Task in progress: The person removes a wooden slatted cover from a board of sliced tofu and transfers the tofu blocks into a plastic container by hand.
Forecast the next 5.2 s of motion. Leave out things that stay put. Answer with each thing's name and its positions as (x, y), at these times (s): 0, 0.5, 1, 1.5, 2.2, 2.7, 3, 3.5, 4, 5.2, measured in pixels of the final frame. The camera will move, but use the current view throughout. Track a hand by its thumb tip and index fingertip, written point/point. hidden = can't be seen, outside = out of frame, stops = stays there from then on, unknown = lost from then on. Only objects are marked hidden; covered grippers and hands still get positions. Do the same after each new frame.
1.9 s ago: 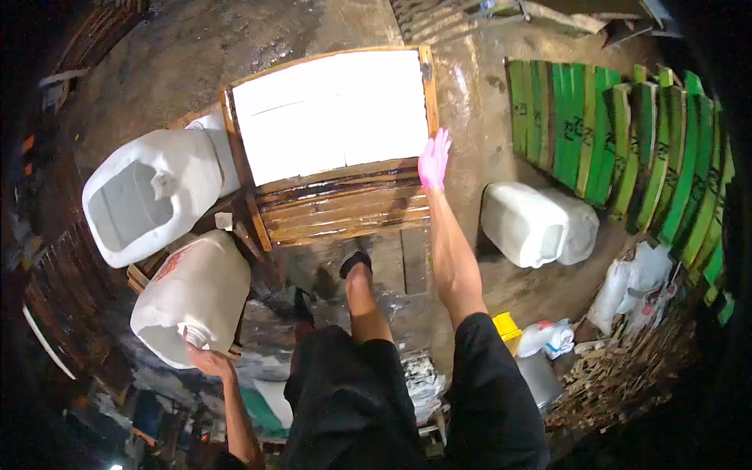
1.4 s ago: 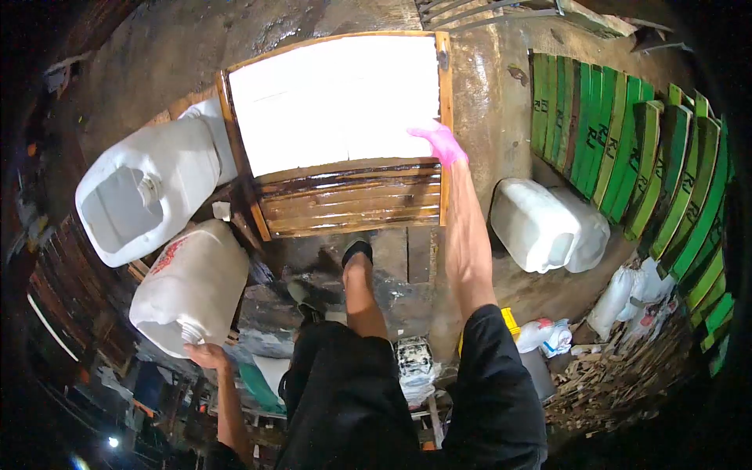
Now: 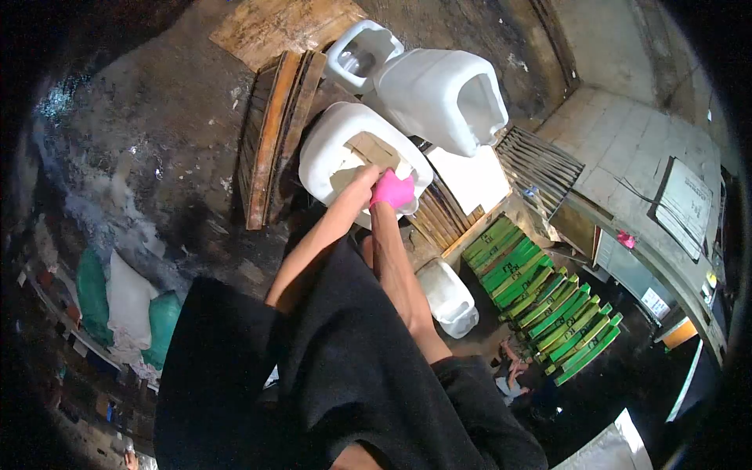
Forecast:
bunch of white tofu blocks: (467, 199) (467, 199) (467, 199) (467, 199) (467, 199) (467, 199) (467, 199) (469, 202) (449, 222) (340, 175)
left hand: (383, 167)/(388, 170) (388, 168)/(391, 168) (390, 175)/(391, 172) (394, 161)/(390, 152) (395, 180)/(390, 169) (399, 214)/(391, 204) (384, 213)/(372, 202) (378, 210)/(369, 204) (405, 208)/(400, 183) (335, 134)/(336, 129)
right hand: (388, 167)/(401, 168) (396, 156)/(402, 163) (389, 170)/(398, 175) (401, 165)/(402, 170) (437, 222)/(421, 205) (485, 224)/(481, 221) (485, 209)/(481, 205) (485, 207)/(479, 197) (481, 220)/(463, 208) (343, 134)/(339, 135)

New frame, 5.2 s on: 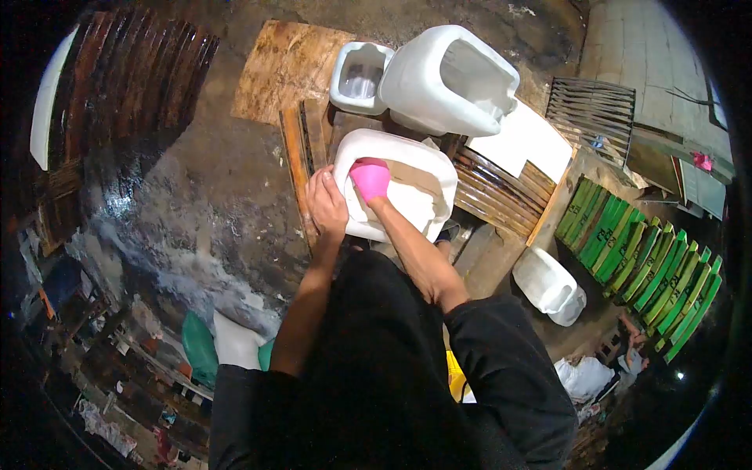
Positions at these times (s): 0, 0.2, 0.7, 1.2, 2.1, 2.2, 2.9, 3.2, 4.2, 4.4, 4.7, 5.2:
bunch of white tofu blocks: (508, 159) (508, 159) (508, 159) (508, 159) (508, 159) (508, 159) (523, 209) (451, 201) hidden hidden hidden hidden
left hand: (326, 175)/(331, 167) (328, 175)/(331, 169) (330, 175)/(330, 171) (328, 175)/(331, 171) (316, 178)/(302, 181) (315, 176)/(303, 181) (330, 172)/(324, 179) (330, 172)/(328, 178) (329, 173)/(325, 175) (327, 172)/(324, 173) (331, 172)/(329, 173) (509, 183)/(507, 177)
right hand: (353, 165)/(352, 166) (350, 164)/(348, 165) (358, 184)/(362, 166) (370, 184)/(378, 189) (519, 164)/(525, 160) (527, 162)/(527, 157) (549, 194)/(521, 185) (483, 176)/(452, 177) (375, 176)/(381, 179) (384, 167)/(388, 166) (384, 191)/(384, 183) (536, 184)/(538, 184)

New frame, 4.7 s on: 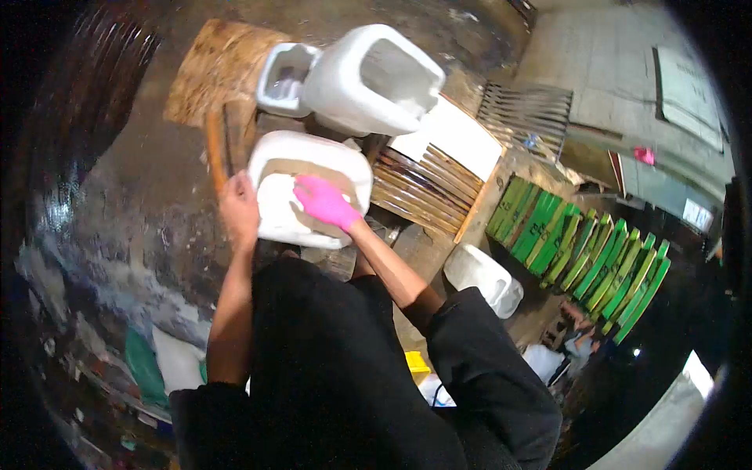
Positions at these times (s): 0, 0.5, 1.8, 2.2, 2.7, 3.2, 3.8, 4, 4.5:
bunch of white tofu blocks: (409, 146) (409, 146) (370, 198) (330, 198) hidden hidden hidden hidden hidden
left hand: (244, 174)/(243, 176) (428, 180)/(427, 174) (373, 216)/(340, 202) (302, 186)/(307, 204) (216, 243)/(242, 225) (192, 292)/(203, 279) (222, 257)/(223, 241) (331, 216)/(325, 200) (312, 221)/(290, 212)
right hand: (297, 192)/(299, 184) (461, 182)/(464, 182) (407, 214)/(376, 213) (319, 179)/(332, 177) (323, 181)/(338, 188) (328, 175)/(332, 173) (317, 204)/(312, 194) (420, 207)/(396, 217) (501, 178)/(502, 175)

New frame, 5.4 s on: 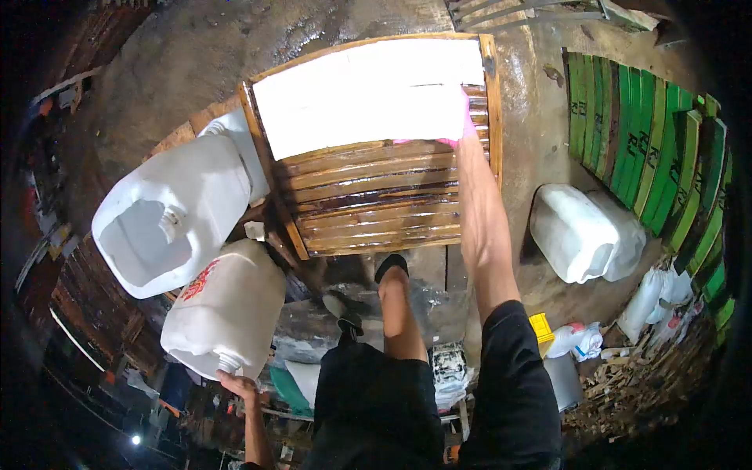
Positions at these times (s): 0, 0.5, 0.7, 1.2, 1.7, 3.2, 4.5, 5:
bunch of white tofu blocks: (428, 114) (368, 309) (246, 402) (211, 341) (229, 329) hidden hidden hidden
bunch of white tofu blocks: (364, 123) (364, 123) (364, 123) (364, 123) (364, 123) (364, 123) (327, 305) (212, 338)
left hand: (227, 376)/(228, 366) (227, 366)/(218, 352) (204, 388)/(193, 371) (187, 346)/(194, 335) (191, 403)/(193, 391) (215, 380)/(201, 366) (207, 382)/(206, 364) (199, 359)/(207, 343)
right hand: (450, 83)/(427, 79) (404, 295)/(365, 270) (251, 425)/(229, 398) (194, 334)/(193, 328) (201, 312)/(208, 296) (293, 298)/(282, 268) (303, 324)/(306, 293) (202, 354)/(200, 334)

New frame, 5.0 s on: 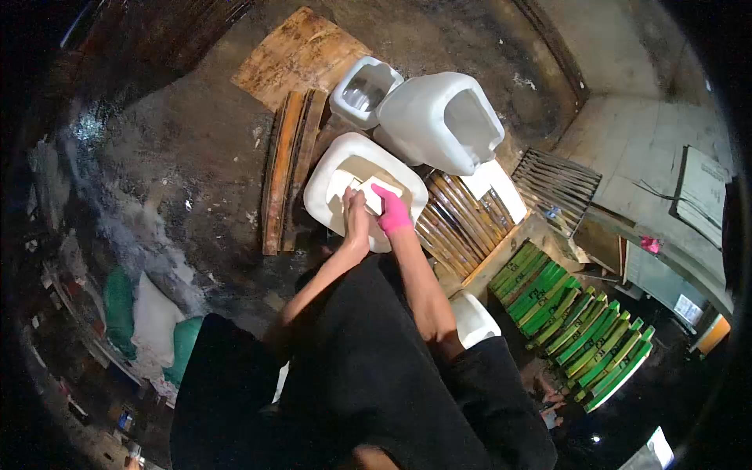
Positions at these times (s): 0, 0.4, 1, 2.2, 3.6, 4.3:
bunch of white tofu blocks: hidden hidden hidden (491, 185) (345, 196) hidden
left hand: (355, 194)/(353, 191) (376, 189)/(380, 193) (370, 182)/(381, 184) (392, 212)/(370, 201) (292, 231)/(301, 220) (281, 214)/(289, 199)
right hand: (370, 196)/(377, 183) (386, 175)/(387, 180) (380, 192)/(385, 193) (496, 181)/(485, 171) (335, 169)/(335, 168) (344, 195)/(350, 190)

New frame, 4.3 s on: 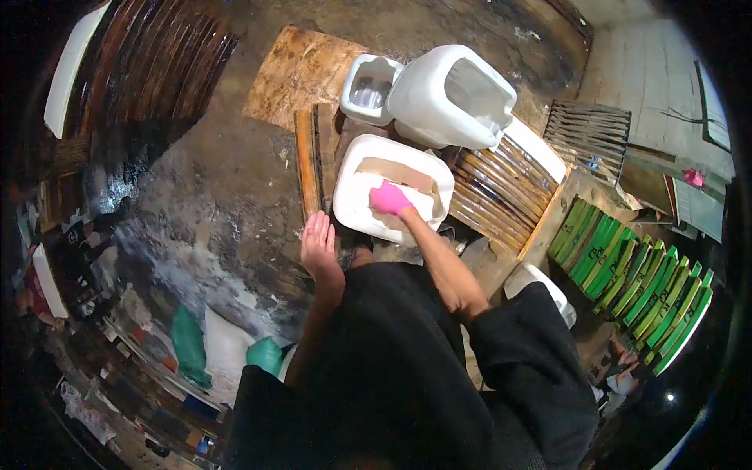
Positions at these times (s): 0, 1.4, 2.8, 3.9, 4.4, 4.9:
bunch of white tofu blocks: (555, 169) (558, 170) (394, 193) hidden hidden hidden
left hand: (307, 231)/(314, 215) (439, 192)/(415, 193) (384, 195)/(392, 195) (395, 199)/(384, 184) (455, 178)/(422, 178) (444, 179)/(413, 184)
right hand: (373, 196)/(378, 190) (569, 166)/(560, 161) (381, 177)/(380, 182) (425, 199)/(415, 193) (557, 173)/(555, 172) (556, 150)/(544, 145)

